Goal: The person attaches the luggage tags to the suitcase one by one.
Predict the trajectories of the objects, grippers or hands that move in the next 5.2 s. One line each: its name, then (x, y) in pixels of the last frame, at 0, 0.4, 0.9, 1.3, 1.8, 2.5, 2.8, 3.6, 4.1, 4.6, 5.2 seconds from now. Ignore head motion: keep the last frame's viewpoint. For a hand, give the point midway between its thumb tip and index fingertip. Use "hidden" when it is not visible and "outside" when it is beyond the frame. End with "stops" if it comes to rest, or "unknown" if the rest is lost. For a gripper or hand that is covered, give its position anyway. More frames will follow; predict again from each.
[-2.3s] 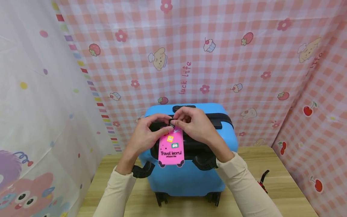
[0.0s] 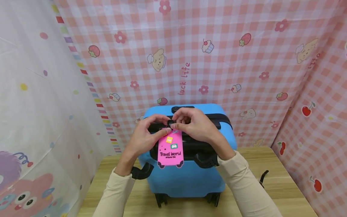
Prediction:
right hand: (172, 123) (172, 123) (172, 123) (172, 123) (172, 123) (172, 123) (172, 124) (171, 123) (171, 122) (172, 120) (196, 119)

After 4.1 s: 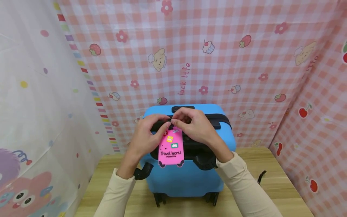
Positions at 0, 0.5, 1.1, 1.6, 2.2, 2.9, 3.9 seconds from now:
red luggage tag: (259, 183) (259, 183) (259, 183) (259, 183) (259, 183) (259, 183) (247, 191)
left hand: (170, 121) (166, 125) (164, 125) (163, 126) (161, 127) stops
right hand: (172, 121) (172, 120) (196, 119) (226, 124) (246, 139) (255, 167) (250, 185)

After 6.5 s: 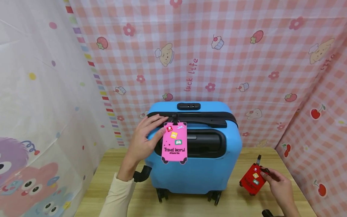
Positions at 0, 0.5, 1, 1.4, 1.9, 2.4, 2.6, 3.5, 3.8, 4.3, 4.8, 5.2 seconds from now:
red luggage tag: (254, 179) (255, 173) (255, 166) (256, 162) (257, 159) (257, 154) (257, 152) (243, 149) (238, 153) (231, 164) (225, 168) (219, 166)
right hand: (256, 167) (257, 160) (259, 153) (260, 149) (262, 145) (264, 139) (264, 137) (249, 131) (243, 133) (234, 143) (226, 146) (219, 143)

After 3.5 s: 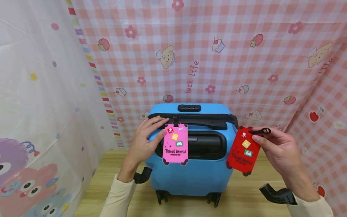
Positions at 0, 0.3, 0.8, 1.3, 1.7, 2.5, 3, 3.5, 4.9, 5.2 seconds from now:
red luggage tag: (243, 151) (239, 154) (232, 165) (226, 169) (220, 167) (211, 157) (208, 155) (208, 154) (207, 151) (209, 149)
left hand: (167, 126) (167, 126) (166, 126) (181, 117) (193, 118) (197, 124) (197, 122) (197, 122) (193, 112) (192, 108)
right hand: (249, 133) (243, 134) (234, 144) (227, 147) (220, 145) (210, 137) (207, 136) (206, 133) (204, 134) (203, 131)

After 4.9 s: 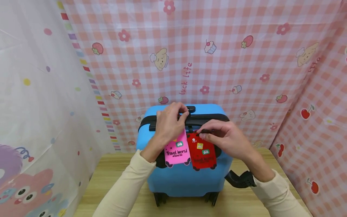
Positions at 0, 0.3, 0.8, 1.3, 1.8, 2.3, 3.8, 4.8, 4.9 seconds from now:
red luggage tag: (202, 151) (203, 149) (201, 146) (196, 144) (192, 144) (193, 143) (193, 146) stops
right hand: (198, 134) (197, 131) (194, 125) (193, 120) (193, 113) (196, 112) (191, 116) (190, 118) (190, 119)

